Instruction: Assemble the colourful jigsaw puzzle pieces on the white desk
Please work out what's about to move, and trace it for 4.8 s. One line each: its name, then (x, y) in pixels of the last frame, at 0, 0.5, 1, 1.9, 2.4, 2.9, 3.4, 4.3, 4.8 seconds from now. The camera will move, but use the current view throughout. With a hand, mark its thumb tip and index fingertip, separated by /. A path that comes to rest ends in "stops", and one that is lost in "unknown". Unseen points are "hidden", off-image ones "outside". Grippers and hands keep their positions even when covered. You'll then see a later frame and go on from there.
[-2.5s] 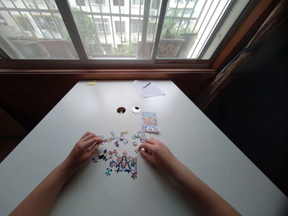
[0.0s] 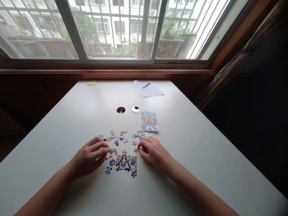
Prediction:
assembled jigsaw section: (126, 163) (128, 164) (131, 165) stops
left hand: (105, 153)/(114, 152) (117, 172)/(131, 169) (121, 174)/(132, 169) stops
right hand: (142, 150)/(139, 150) (142, 151)/(140, 150) (139, 153)/(139, 153) (137, 153)/(134, 155) (135, 153)/(134, 154) (135, 154)/(134, 154) (136, 154)/(134, 155) (136, 156)/(135, 155) (136, 156)/(135, 155)

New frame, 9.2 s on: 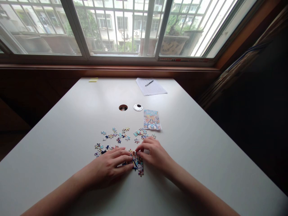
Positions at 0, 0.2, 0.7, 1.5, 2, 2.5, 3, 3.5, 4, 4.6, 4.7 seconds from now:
left hand: (124, 170)/(136, 167) (124, 170)/(136, 166) (124, 170)/(135, 167) (123, 170)/(135, 166) (124, 169)/(135, 167) (124, 169)/(135, 167) (124, 170)/(135, 167) (122, 167)/(132, 164) (125, 165)/(132, 160) stops
right hand: (139, 153)/(137, 154) (138, 153)/(136, 153) (137, 155)/(136, 153) (137, 156)/(137, 153) (138, 154)/(137, 153) (138, 153)/(136, 153) (140, 151)/(136, 152) (145, 143)/(142, 143) (146, 142)/(143, 142) (143, 147)/(139, 148) (142, 150)/(138, 150)

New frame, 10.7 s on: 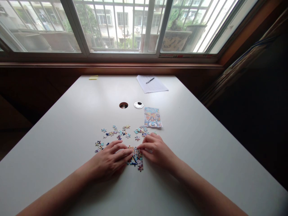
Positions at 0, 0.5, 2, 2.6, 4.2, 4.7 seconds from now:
assembled jigsaw section: (134, 158) (134, 158) (130, 155) stops
left hand: (124, 162)/(136, 155) (125, 162)/(136, 155) (125, 161)/(127, 145) (124, 159)/(127, 146) unknown
right hand: (141, 150)/(138, 150) (141, 150)/(138, 150) (141, 169)/(142, 154) (140, 164)/(141, 150) (150, 135)/(149, 138) (150, 135)/(149, 138)

